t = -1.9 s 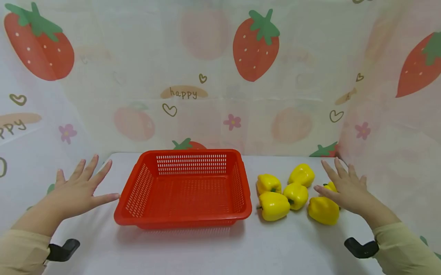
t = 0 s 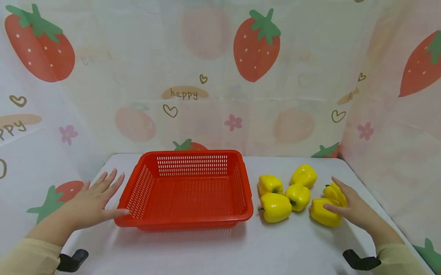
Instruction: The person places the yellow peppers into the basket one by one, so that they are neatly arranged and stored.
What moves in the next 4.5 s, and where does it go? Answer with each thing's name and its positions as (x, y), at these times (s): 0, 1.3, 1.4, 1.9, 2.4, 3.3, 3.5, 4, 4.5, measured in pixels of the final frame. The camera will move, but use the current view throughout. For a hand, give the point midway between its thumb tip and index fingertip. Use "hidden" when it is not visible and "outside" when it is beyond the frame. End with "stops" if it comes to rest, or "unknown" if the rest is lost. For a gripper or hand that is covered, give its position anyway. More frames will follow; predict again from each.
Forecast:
yellow bell pepper: (325, 212) (325, 212) (325, 212) (324, 213) (323, 212) (322, 205) (323, 199) (312, 187) (295, 177)
left hand: (131, 188) (136, 198) stops
right hand: (317, 186) (317, 202) (317, 202) (315, 204) (314, 205) (313, 199) (313, 193) (303, 182) (288, 173)

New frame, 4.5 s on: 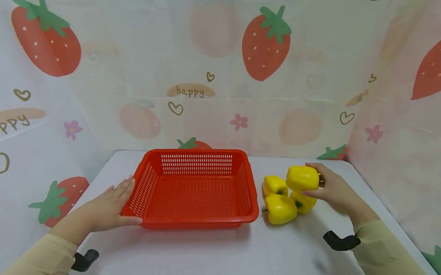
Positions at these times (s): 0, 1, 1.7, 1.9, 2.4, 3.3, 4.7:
yellow bell pepper: (302, 179) (264, 167) (239, 162) (232, 162) (217, 164) (204, 208) (204, 208)
right hand: (295, 175) (258, 164) (236, 160) (229, 160) (214, 163) (210, 163) (224, 162)

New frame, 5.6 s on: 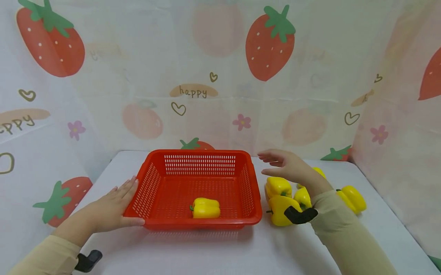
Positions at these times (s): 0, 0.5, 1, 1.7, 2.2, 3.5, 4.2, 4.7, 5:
yellow bell pepper: (303, 199) (303, 199) (303, 199) (303, 199) (303, 199) (311, 208) (313, 209) stops
right hand: (254, 162) (275, 162) (289, 173) (300, 186) (297, 189) (304, 202) (304, 203) (307, 199) (308, 200)

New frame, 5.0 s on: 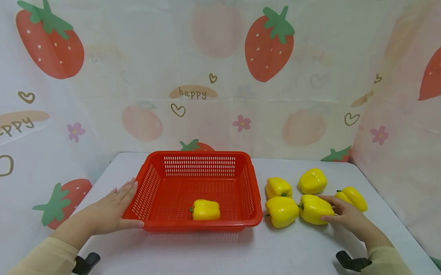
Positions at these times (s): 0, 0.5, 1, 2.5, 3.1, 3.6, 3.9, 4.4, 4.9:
yellow bell pepper: (316, 209) (317, 208) (320, 203) (302, 170) (288, 160) (272, 154) (262, 153) (245, 155) (231, 159)
right hand: (308, 201) (310, 199) (313, 195) (296, 164) (283, 156) (269, 150) (259, 150) (242, 151) (228, 155)

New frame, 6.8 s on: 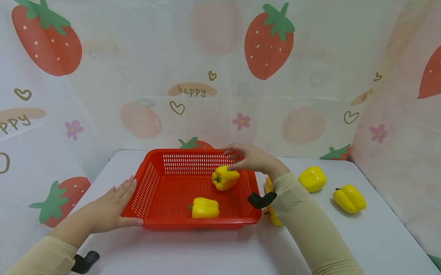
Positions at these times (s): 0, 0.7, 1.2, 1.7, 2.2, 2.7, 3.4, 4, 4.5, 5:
yellow bell pepper: (275, 217) (275, 217) (275, 217) (275, 217) (275, 217) (275, 217) (275, 217) (278, 209) (280, 211) (281, 211)
right hand: (221, 159) (242, 152) (258, 156) (269, 162) (274, 173) (275, 182) (277, 191) (278, 197) stops

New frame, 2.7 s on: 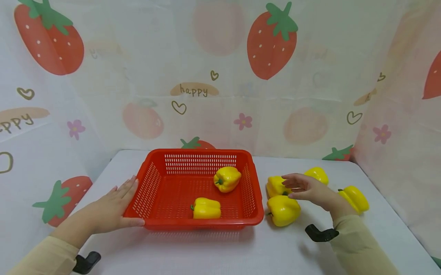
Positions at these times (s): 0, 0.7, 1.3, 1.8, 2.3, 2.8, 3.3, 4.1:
yellow bell pepper: (284, 210) (284, 210) (283, 211) (285, 213) (286, 214) (288, 208) (293, 191) (290, 179)
right hand: (277, 183) (279, 192) (280, 198) (280, 201) (280, 201) (283, 197) (288, 185) (286, 175)

